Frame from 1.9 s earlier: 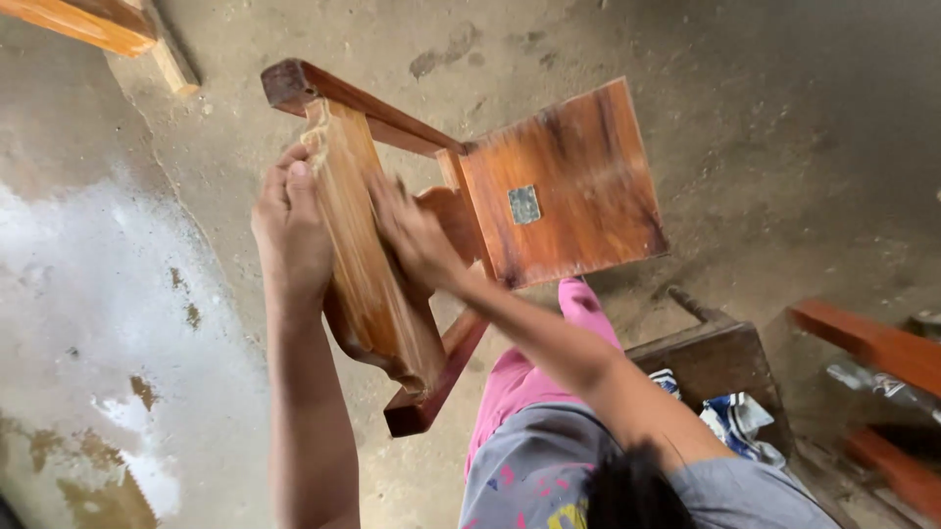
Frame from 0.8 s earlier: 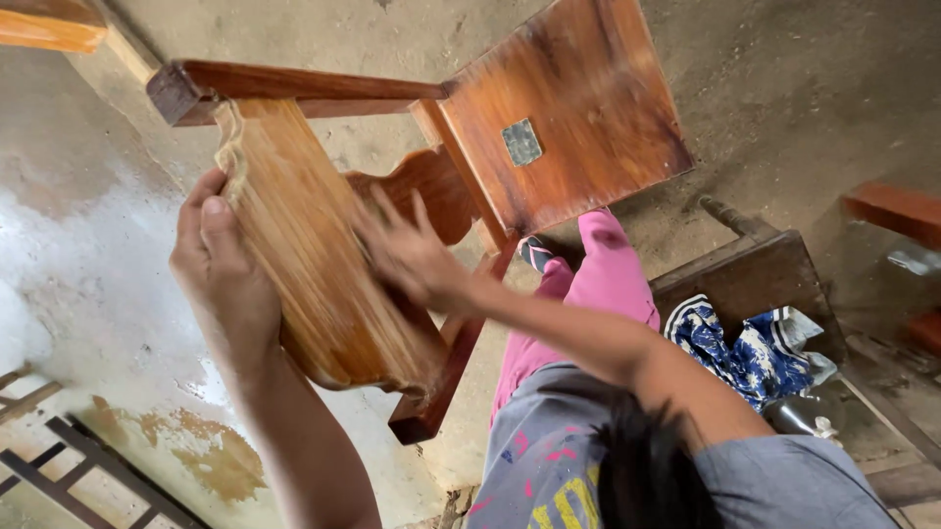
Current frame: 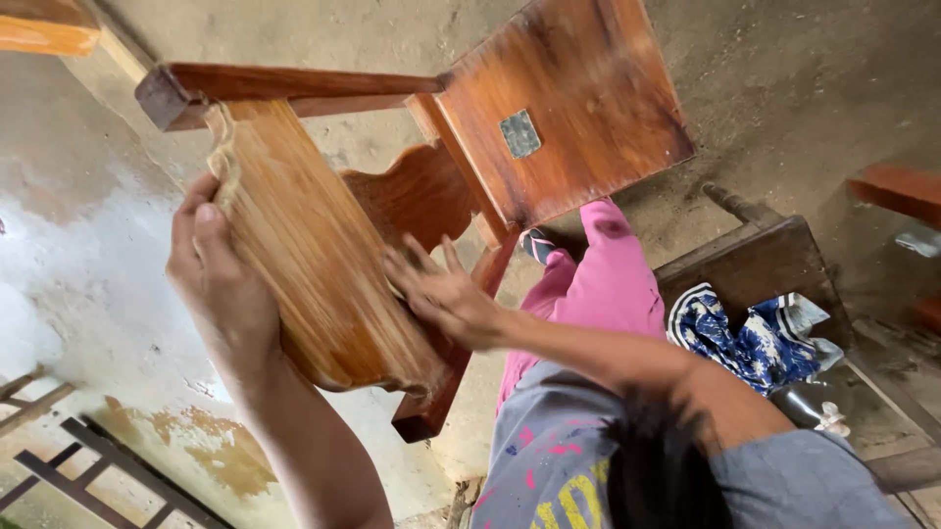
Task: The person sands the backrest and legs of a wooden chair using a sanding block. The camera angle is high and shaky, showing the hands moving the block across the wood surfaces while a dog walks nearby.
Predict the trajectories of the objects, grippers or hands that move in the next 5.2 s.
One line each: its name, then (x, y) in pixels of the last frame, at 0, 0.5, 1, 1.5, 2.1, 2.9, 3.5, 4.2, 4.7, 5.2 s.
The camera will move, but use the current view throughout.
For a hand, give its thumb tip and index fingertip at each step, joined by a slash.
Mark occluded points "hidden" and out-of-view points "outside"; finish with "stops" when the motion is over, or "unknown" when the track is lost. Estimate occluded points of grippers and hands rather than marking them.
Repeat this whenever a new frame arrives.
wooden chair: (434, 188) (421, 170) (415, 174) (401, 183) (401, 183) (398, 231) (435, 206) (447, 200) (442, 191) (435, 211)
folded brown sandpaper: (400, 273) (316, 142) (339, 184) (292, 118) (287, 129) (354, 288) (421, 324) (356, 195) (297, 139) (264, 155)
left hand: (200, 208)/(216, 174) (227, 195)/(209, 176) (215, 193)/(199, 179) (211, 203)/(203, 180) (199, 203)/(200, 178) (197, 218)/(210, 188) (202, 209)/(239, 185) (212, 209)/(226, 177) (203, 211)/(233, 181) (187, 214)/(236, 174)
right hand: (401, 279)/(374, 243) (335, 188)/(308, 145) (333, 194)/(310, 152) (296, 141)/(276, 99) (293, 157)/(270, 110) (364, 315)/(333, 271) (419, 345)/(393, 301) (363, 235)/(340, 192) (309, 190)/(287, 141) (287, 209)/(260, 156)

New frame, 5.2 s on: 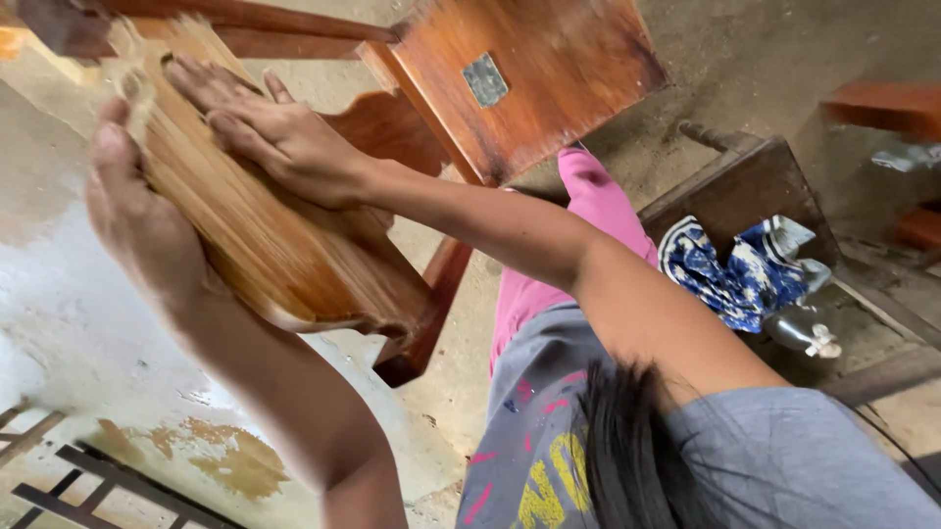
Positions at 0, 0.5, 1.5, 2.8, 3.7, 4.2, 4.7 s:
wooden chair: (394, 135) (386, 158) (357, 251) (392, 190) (393, 165) (370, 188) (339, 216)
folded brown sandpaper: (191, 82) (341, 283) (331, 292) (301, 236) (286, 293) (270, 292) (161, 163)
left hand: (104, 144)/(161, 104) (119, 135)/(134, 107) (181, 144)/(164, 192) (106, 114)/(111, 84) (156, 114)/(149, 84) (107, 119)/(160, 106) (68, 159)/(128, 113)
right hand: (229, 144)/(188, 86) (366, 329)/(328, 296) (347, 312)/(312, 278) (328, 282)/(293, 245) (304, 339)/(263, 316) (274, 291)/(237, 247) (199, 209)/(158, 180)

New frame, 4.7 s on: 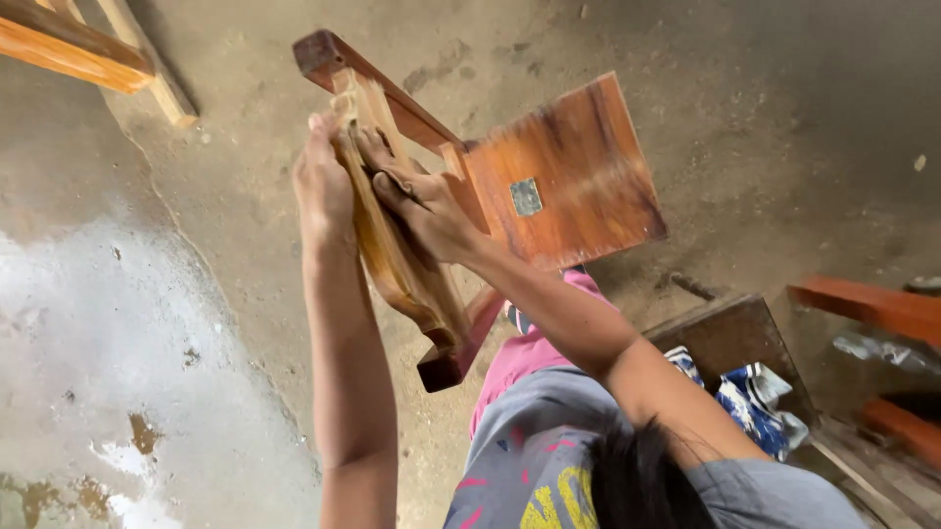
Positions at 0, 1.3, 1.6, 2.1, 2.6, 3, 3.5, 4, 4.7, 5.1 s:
wooden chair: (463, 220) (470, 221) (485, 209) (496, 198) (508, 183) (503, 186) (500, 176) (494, 193) (485, 177) (483, 171)
folded brown sandpaper: (368, 147) (348, 134) (359, 133) (374, 136) (405, 198) (393, 118) (393, 108) (386, 124) (464, 284) (455, 239)
left hand: (324, 124)/(349, 115) (275, 130)/(337, 109) (283, 115)/(340, 105) (321, 117)/(349, 106) (336, 94)/(349, 102) (361, 121)/(361, 119) (352, 118)/(352, 102) (352, 121)/(343, 110) stops
right hand: (376, 185)/(358, 158) (357, 176)/(334, 141) (369, 189)/(347, 148) (383, 180)/(361, 158) (401, 230)/(384, 182) (395, 157)/(377, 134) (399, 144)/(375, 133) (389, 166)/(369, 147) (462, 309)/(447, 266) (451, 256)/(435, 221)

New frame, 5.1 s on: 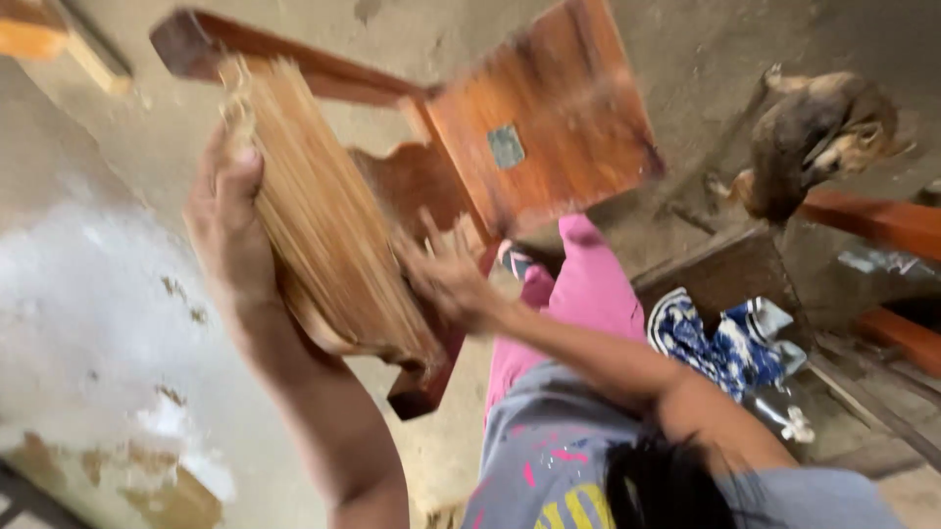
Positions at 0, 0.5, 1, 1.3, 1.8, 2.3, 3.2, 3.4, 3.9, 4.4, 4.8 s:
wooden chair: (426, 188) (430, 172) (430, 171) (419, 206) (404, 265) (434, 270) (478, 226) (459, 214) (454, 228) (460, 220) (454, 220)
folded brown sandpaper: (412, 253) (340, 134) (293, 82) (412, 345) (375, 320) (315, 231) (349, 198) (452, 337) (453, 338) (441, 296) (450, 342)
left hand: (252, 159)/(232, 122) (255, 154)/(230, 119) (227, 159)/(233, 124) (211, 173)/(241, 145) (193, 171)/(229, 226) (211, 164)/(261, 150) (263, 149)/(284, 142) (258, 140)/(257, 145) (264, 147)/(270, 136) (271, 156)/(278, 152) (257, 142)/(268, 152)
right hand: (409, 274)/(387, 233) (342, 170)/(325, 127) (304, 119)/(282, 73) (422, 370)/(397, 324) (393, 351)/(366, 308) (342, 269)/(312, 217) (352, 234)/(318, 179) (453, 361)/(429, 322) (458, 348)/(434, 315) (442, 327)/(423, 298) (456, 365)/(433, 326)

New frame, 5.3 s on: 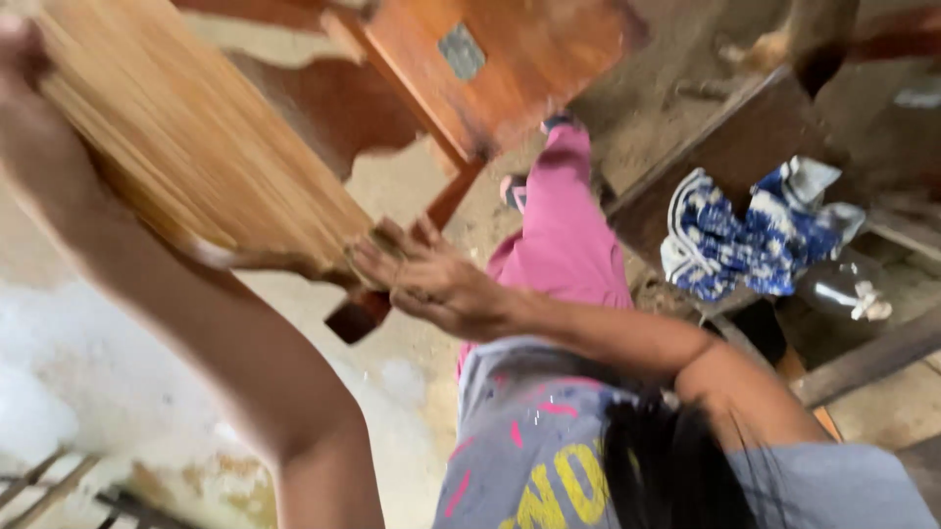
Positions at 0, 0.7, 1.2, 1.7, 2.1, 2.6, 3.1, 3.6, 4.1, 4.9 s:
wooden chair: (353, 106) (334, 117) (340, 112) (291, 83) outside (258, 19) (204, 192) outside stops
folded brown sandpaper: (375, 256) (307, 211) (369, 266) (271, 173) outside outside outside outside (206, 329) (231, 244)
left hand: (24, 28)/(56, 40) (49, 36)/(56, 92) (21, 30)/(22, 85) outside/(18, 48) outside outside outside outside (134, 385)/(124, 305) (171, 393)/(34, 362)
right hand: (386, 284)/(346, 243) (350, 259)/(310, 217) (385, 279)/(342, 244) (312, 226)/(264, 180) (86, 2)/outside (144, 53)/(116, 53) outside (149, 229)/(118, 126) (269, 319)/(261, 290) (215, 245)/(207, 205)

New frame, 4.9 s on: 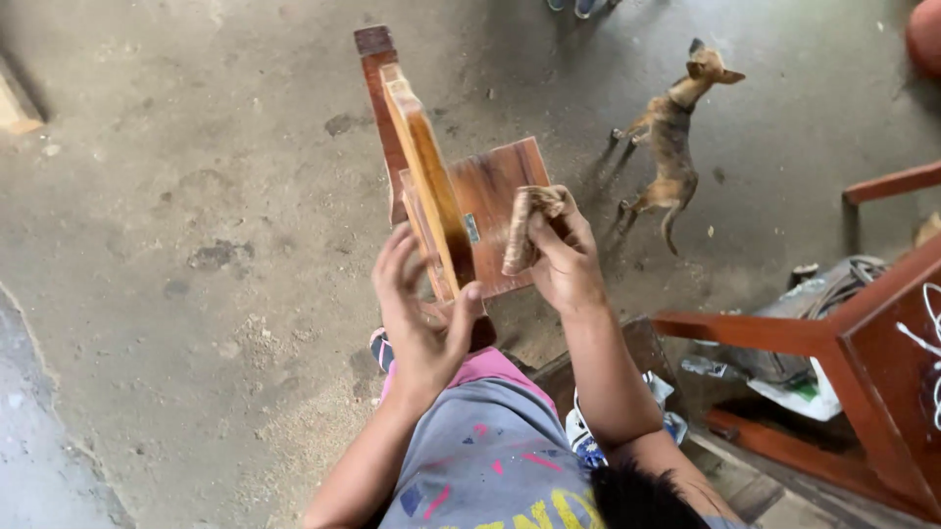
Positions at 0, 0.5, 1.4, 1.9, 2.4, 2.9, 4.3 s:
wooden chair: (453, 220) (409, 194) (390, 163) (393, 159) (402, 157) (417, 157) (475, 151)
folded brown sandpaper: (529, 225) (459, 218) (420, 145) (409, 130) (419, 130) (449, 182) (461, 200)
left hand: (484, 283)/(417, 231) (512, 339)/(505, 340) (482, 323)/(473, 337) (478, 321)/(470, 339) (476, 324)/(466, 341) (477, 326)/(469, 342) (498, 325)/(486, 342)
right hand: (527, 221)/(529, 203) (447, 199)/(472, 210) (408, 145)/(420, 150) (398, 132)/(425, 143) (397, 137)/(420, 150) (415, 172)/(441, 185) (429, 188)/(451, 206)

